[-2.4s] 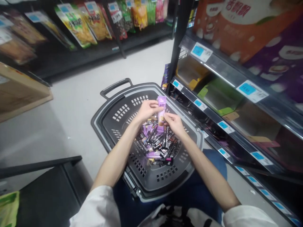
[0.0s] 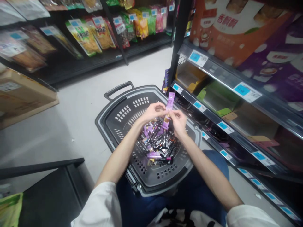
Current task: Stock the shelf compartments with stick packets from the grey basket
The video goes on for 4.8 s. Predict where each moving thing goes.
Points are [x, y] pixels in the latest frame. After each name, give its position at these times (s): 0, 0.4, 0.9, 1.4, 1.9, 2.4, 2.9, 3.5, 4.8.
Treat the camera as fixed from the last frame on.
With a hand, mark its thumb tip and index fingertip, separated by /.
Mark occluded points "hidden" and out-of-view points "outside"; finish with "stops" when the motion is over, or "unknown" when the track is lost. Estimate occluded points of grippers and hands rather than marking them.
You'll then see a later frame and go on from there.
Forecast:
purple stick packet: [169, 111] [165, 111] [168, 109] [171, 106] [174, 110] [176, 110] [174, 111] [174, 108] [177, 110]
left hand: [168, 113]/[165, 110] [170, 116]/[170, 110] [167, 119]/[170, 109] [159, 108]/[158, 102] [163, 110]/[161, 106] [163, 111]/[161, 107] [161, 108]/[163, 105] [166, 110]/[164, 105] [167, 113]/[166, 111]
right hand: [169, 110]/[170, 113] [169, 110]/[172, 111] [166, 112]/[169, 112] [171, 111]/[174, 109] [165, 113]/[168, 111] [165, 113]/[167, 111] [164, 113]/[168, 111] [166, 113]/[168, 109] [172, 108]/[170, 108]

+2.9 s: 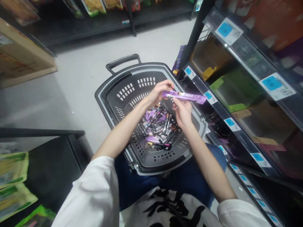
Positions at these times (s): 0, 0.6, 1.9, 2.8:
purple stick packet: [184, 96] [185, 94] [187, 97] [238, 169]
left hand: [170, 91]/[173, 88] [175, 94]/[174, 89] [176, 98]/[174, 96] [183, 110]/[186, 101]
right hand: [173, 98]/[176, 96] [175, 98]/[178, 94] [182, 94]/[179, 93] [233, 160]/[235, 163]

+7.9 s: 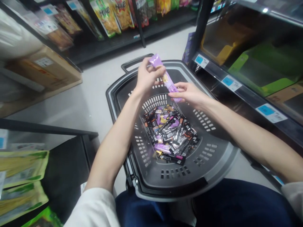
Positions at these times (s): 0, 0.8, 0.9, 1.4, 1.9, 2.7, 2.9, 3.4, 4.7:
purple stick packet: [166, 78] [177, 85] [175, 83] [177, 82] [176, 84] [177, 85] [176, 84] [177, 82] [187, 72]
left hand: [167, 66]/[159, 61] [179, 92]/[176, 89] [176, 91]/[174, 87] [178, 83]/[173, 84] [178, 84]/[172, 85] [179, 86]/[174, 87] [177, 86]/[173, 85] [179, 82]/[173, 83] [173, 77]/[172, 70]
right hand: [167, 95]/[169, 90] [175, 79]/[179, 77] [173, 85]/[177, 81] [177, 84]/[178, 81] [175, 84]/[178, 82] [175, 84]/[178, 83] [175, 83]/[179, 82] [176, 80]/[177, 81] [189, 73]/[193, 75]

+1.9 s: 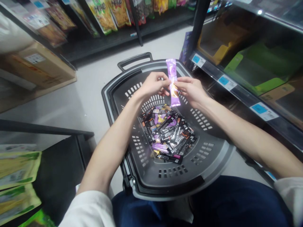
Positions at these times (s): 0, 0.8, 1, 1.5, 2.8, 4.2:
purple stick packet: [173, 83] [174, 83] [173, 83] [174, 81] [184, 71] [186, 73]
left hand: [175, 82]/[170, 83] [176, 85]/[171, 86] [174, 84]/[170, 84] [176, 81]/[170, 81] [170, 76]/[169, 68] [164, 69]/[170, 68]
right hand: [172, 83]/[175, 80] [172, 82]/[176, 81] [172, 82]/[176, 81] [173, 78]/[174, 79] [186, 71]/[190, 74] [180, 76]/[185, 75]

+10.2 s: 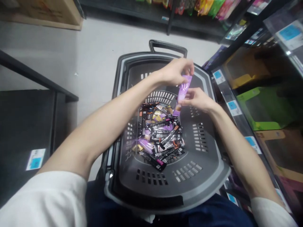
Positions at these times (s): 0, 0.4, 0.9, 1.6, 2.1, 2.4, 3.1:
purple stick packet: [182, 95] [191, 83] [189, 81] [195, 75] [196, 75] stops
left hand: [185, 83]/[193, 76] [190, 89]/[188, 79] [188, 88]/[187, 81] [195, 80]/[191, 76] [192, 86]/[190, 83] [191, 83]/[190, 81] [191, 83]/[189, 83]
right hand: [176, 104]/[180, 99] [183, 91]/[186, 87] [189, 83]/[190, 83] [189, 83]/[193, 83] [191, 83]/[194, 81] [190, 83]/[192, 81] [194, 78]/[191, 85]

